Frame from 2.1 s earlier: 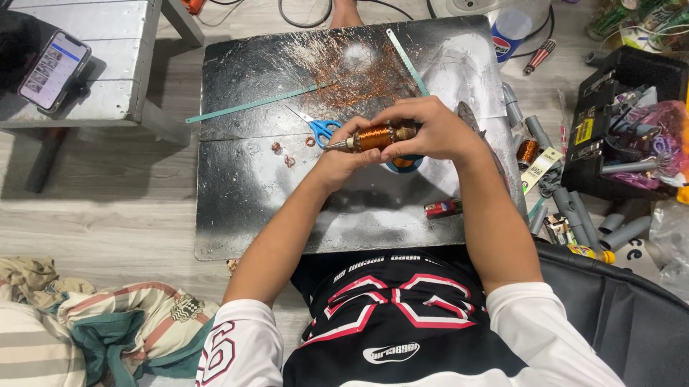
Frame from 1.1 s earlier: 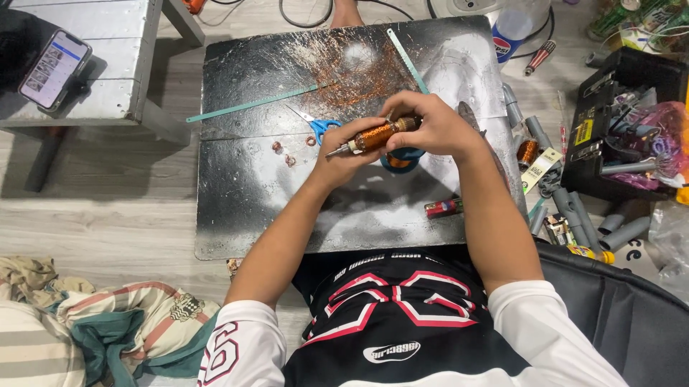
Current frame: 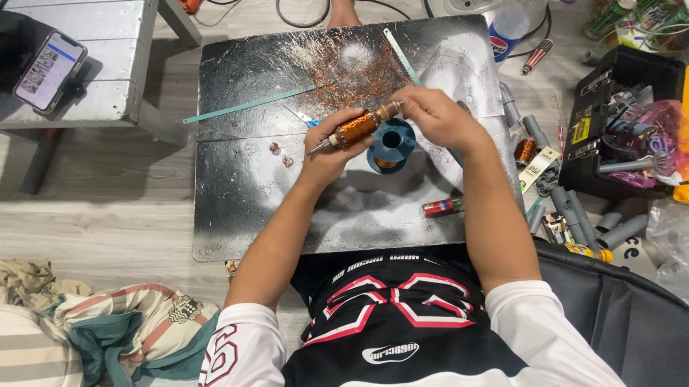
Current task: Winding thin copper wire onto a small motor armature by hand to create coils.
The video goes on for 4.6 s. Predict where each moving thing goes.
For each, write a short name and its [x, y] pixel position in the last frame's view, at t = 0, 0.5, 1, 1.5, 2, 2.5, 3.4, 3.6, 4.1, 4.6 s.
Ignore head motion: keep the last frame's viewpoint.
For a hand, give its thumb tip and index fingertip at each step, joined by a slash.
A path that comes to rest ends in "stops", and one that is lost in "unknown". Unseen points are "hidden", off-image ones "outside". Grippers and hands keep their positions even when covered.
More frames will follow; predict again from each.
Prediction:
copper-wound motor armature: [357, 127] [356, 125] [345, 122] [329, 111] [323, 108] [320, 108] [340, 121] [345, 128] [355, 140] [363, 147]
blue spool of copper wire: [391, 146] [391, 146] [403, 146] [405, 160] [415, 169] stops
left hand: [378, 139]/[365, 107] [377, 140]/[360, 106] [366, 135]/[347, 98] [347, 122]/[328, 87] [339, 119]/[320, 87] [335, 121]/[316, 87] [353, 136]/[349, 99] [360, 146]/[352, 108] [370, 162]/[368, 126] [373, 166]/[374, 135]
right hand: [399, 97]/[386, 108] [397, 135]/[390, 117] [408, 137]/[397, 122] [400, 144]/[387, 139] [397, 138]/[389, 134] [406, 137]/[402, 129] [361, 130]/[365, 126] [376, 133]/[378, 132] [377, 129]/[373, 133] [378, 129]/[377, 137]

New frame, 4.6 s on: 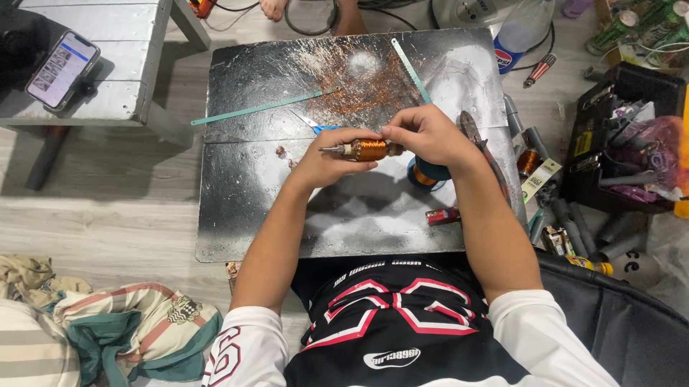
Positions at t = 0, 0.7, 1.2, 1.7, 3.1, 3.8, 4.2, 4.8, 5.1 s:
copper-wound motor armature: [368, 149] [367, 135] [363, 130] [361, 130] [370, 134] [366, 140] [365, 144] [368, 142] [367, 138]
left hand: [378, 169]/[380, 138] [381, 147]/[374, 119] [383, 144]/[368, 112] [372, 136]/[365, 113] [380, 153]/[372, 117] [378, 158]/[368, 124] [376, 158]/[359, 136] [382, 166]/[378, 124] [382, 162]/[375, 122]
right hand: [383, 133]/[382, 141] [393, 141]/[387, 137] [381, 145]/[397, 123] [377, 142]/[372, 107] [379, 147]/[375, 114] [376, 157]/[368, 128] [373, 162]/[370, 130] [374, 161]/[374, 132] [376, 161]/[378, 126]

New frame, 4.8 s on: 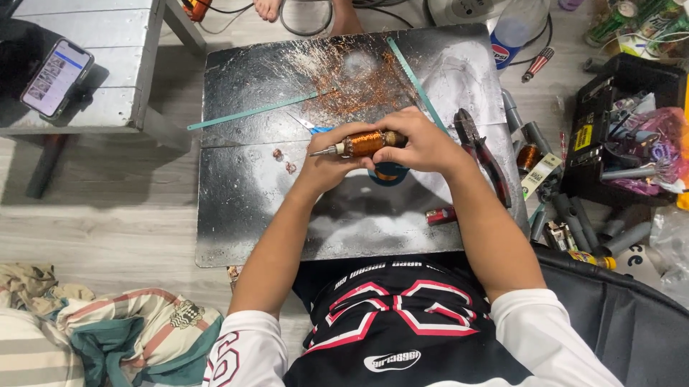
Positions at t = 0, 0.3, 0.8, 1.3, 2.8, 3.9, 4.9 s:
left hand: [379, 167]/[374, 125] [379, 163]/[371, 123] [377, 152]/[366, 113] [374, 151]/[363, 116] [381, 157]/[374, 121] [375, 149]/[380, 127] [352, 130]/[357, 108]
right hand: [371, 162]/[371, 133] [373, 162]/[374, 127] [364, 147]/[372, 122] [364, 146]/[368, 124] [374, 150]/[365, 126] [380, 147]/[375, 126] [375, 130]/[381, 147]

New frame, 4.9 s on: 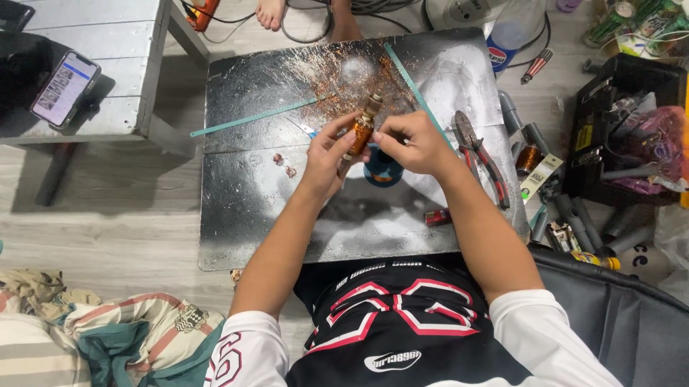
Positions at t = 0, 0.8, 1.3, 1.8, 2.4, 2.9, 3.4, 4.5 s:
copper-wound motor armature: [361, 133] [359, 145] [350, 142] [347, 142] [347, 144] [347, 142] [346, 145] [344, 138]
left hand: [352, 133]/[357, 111] [354, 134]/[361, 125] [341, 129]/[350, 125] [340, 127]/[346, 128] [341, 128]/[346, 128] [340, 129]/[345, 126] [341, 131]/[344, 127] [336, 125]/[342, 117]
right hand: [375, 132]/[381, 149] [371, 147]/[377, 155] [380, 138]/[375, 146] [379, 131]/[371, 133] [368, 137]/[360, 133] [369, 134]/[360, 132] [365, 138]/[355, 135] [372, 129]/[365, 126]

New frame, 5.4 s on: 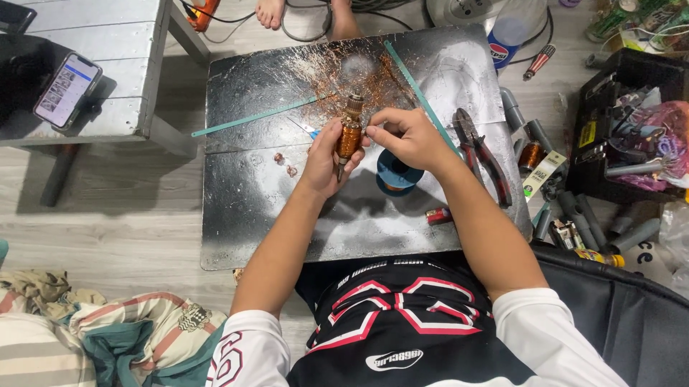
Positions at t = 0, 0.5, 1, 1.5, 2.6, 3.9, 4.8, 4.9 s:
copper-wound motor armature: [349, 139] [352, 141] [349, 141] [347, 138] [352, 148] [356, 157] stops
left hand: [337, 122]/[350, 123] [339, 122]/[354, 127] [340, 124]/[351, 125] [326, 111]/[346, 122] [353, 130]/[354, 133] [360, 138]/[362, 143] [371, 148]/[367, 150] [371, 146]/[369, 150]
right hand: [372, 129]/[366, 130] [371, 130]/[368, 130] [368, 132]/[369, 137] [369, 131]/[369, 136] [368, 140]/[368, 143] [372, 154]/[375, 156] [373, 161]/[380, 161] [373, 162]/[380, 161]

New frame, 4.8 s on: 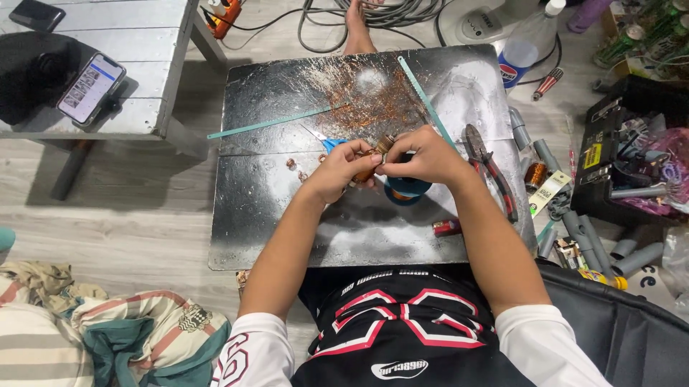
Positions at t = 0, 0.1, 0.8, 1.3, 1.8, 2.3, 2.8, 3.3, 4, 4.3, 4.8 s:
left hand: [379, 157]/[374, 158] [378, 155]/[376, 159] [370, 147]/[368, 155] [370, 160]/[367, 158] [368, 153]/[366, 140] [370, 150]/[366, 146] [370, 148]/[369, 148] [370, 148]/[368, 150] [370, 147]/[367, 147] [369, 147]/[366, 149] [366, 141]/[366, 149]
right hand: [381, 169]/[388, 170] [381, 171]/[388, 170] [375, 171]/[367, 140] [372, 177]/[364, 150] stops

